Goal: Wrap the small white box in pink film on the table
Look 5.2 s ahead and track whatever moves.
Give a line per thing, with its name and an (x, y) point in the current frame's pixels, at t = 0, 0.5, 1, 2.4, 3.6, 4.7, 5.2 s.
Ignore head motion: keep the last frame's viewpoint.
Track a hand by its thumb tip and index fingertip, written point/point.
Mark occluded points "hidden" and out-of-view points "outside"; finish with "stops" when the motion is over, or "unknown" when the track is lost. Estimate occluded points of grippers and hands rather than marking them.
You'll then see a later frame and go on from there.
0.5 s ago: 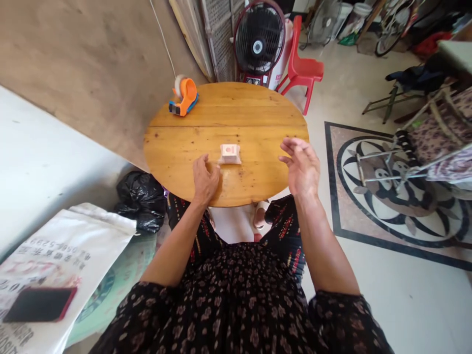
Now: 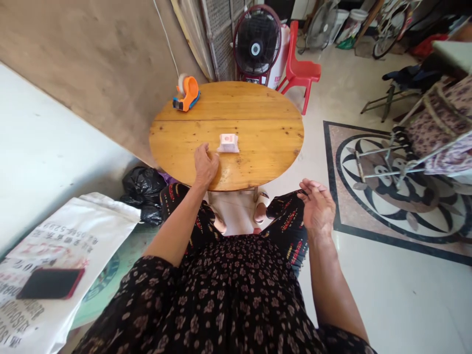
left hand: (216, 156)/(210, 145) (214, 155)/(208, 144) (212, 155)/(207, 144) (216, 143)/(213, 138) (225, 137)/(220, 129) stops
right hand: (314, 187)/(312, 184) (289, 195)/(287, 192) (278, 197)/(276, 195) (255, 172)/(252, 171) (227, 127)/(225, 121) (225, 123)/(223, 123) (231, 128)/(224, 130)

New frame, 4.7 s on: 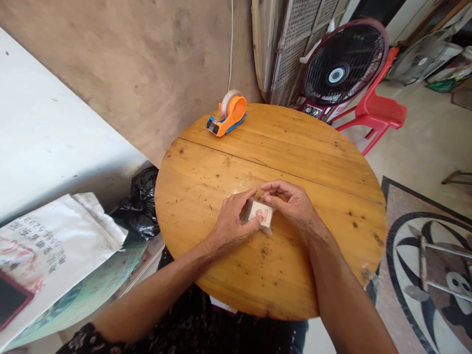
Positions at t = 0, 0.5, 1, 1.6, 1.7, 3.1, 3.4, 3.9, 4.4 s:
right hand: (264, 198)/(261, 190) (271, 210)/(259, 209) (284, 206)/(276, 200) (268, 210)/(263, 199) (267, 210)/(262, 199) (282, 203)/(276, 205) (270, 211)/(261, 208) (292, 197)/(283, 196) (265, 224)/(268, 186)

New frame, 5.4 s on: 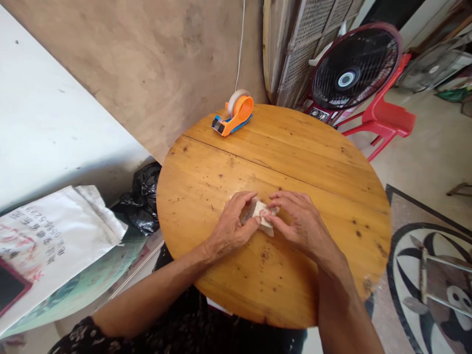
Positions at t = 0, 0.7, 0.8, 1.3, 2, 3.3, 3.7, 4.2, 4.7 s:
small white box with red logo: (263, 214) (262, 217) (262, 218) (266, 222) (269, 224) (263, 245) (264, 247) (265, 243) (265, 240)
pink bubble wrap film: (265, 216) (263, 216) (263, 216) (269, 216) (273, 214) (276, 226) (276, 230) (280, 231) (277, 225)
left hand: (258, 218)/(259, 195) (263, 220)/(260, 196) (264, 222)/(260, 196) (262, 235)/(262, 195) (261, 235)/(268, 209) (264, 262)/(274, 244) (254, 258)/(275, 245) (256, 252)/(273, 239) (261, 253)/(273, 233)
right hand: (268, 215)/(269, 209) (272, 201)/(270, 205) (273, 201)/(271, 205) (292, 193)/(287, 197) (297, 182)/(291, 186) (301, 178)/(296, 180) (298, 179)/(294, 182) (304, 177)/(296, 181) (313, 180)/(312, 185)

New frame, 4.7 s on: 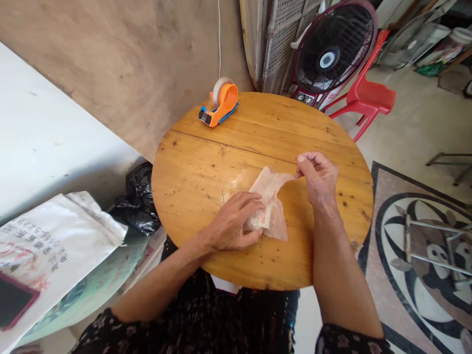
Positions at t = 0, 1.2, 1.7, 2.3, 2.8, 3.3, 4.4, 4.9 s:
small white box with red logo: (260, 216) (261, 217) (261, 217) (261, 217) (261, 217) (261, 217) (256, 208) (318, 210)
pink bubble wrap film: (270, 203) (263, 206) (258, 224) (253, 219) stops
left hand: (258, 229)/(266, 210) (230, 208)/(238, 196) (235, 227)/(234, 214) (233, 206)/(235, 193) (249, 190)/(260, 189) (250, 192)/(266, 194) stops
right hand: (298, 158)/(298, 162) (275, 187)/(275, 193) (276, 185)/(270, 187) (280, 179)/(269, 173) (277, 179)/(267, 178) (275, 176)/(268, 163) (258, 222)/(256, 198) (316, 221)/(325, 199)

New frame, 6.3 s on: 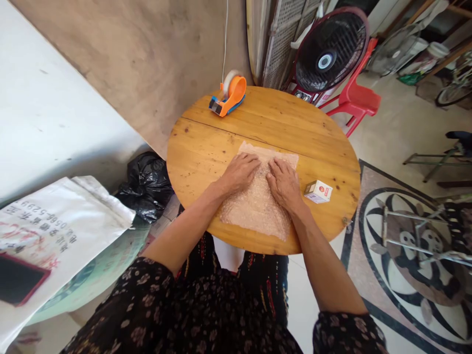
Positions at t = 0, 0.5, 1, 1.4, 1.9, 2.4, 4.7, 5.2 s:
left hand: (255, 169)/(262, 165) (253, 169)/(257, 167) (258, 179)/(264, 178) (253, 179)/(265, 178) (257, 190)/(267, 173) (254, 192)/(266, 174) (255, 201)/(264, 174) (255, 202)/(265, 175)

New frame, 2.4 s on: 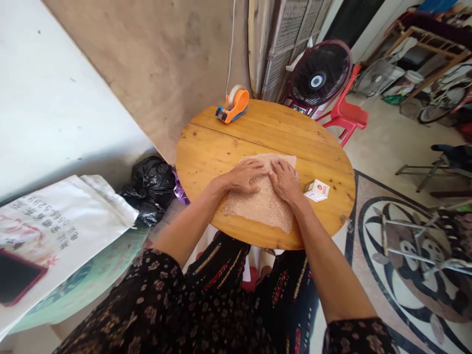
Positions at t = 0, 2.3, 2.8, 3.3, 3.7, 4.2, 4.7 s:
small white box with red logo: (317, 191) (317, 191) (317, 191) (317, 191) (317, 191) (316, 190) (330, 179)
left hand: (256, 189)/(268, 173) (258, 198)/(266, 173) stops

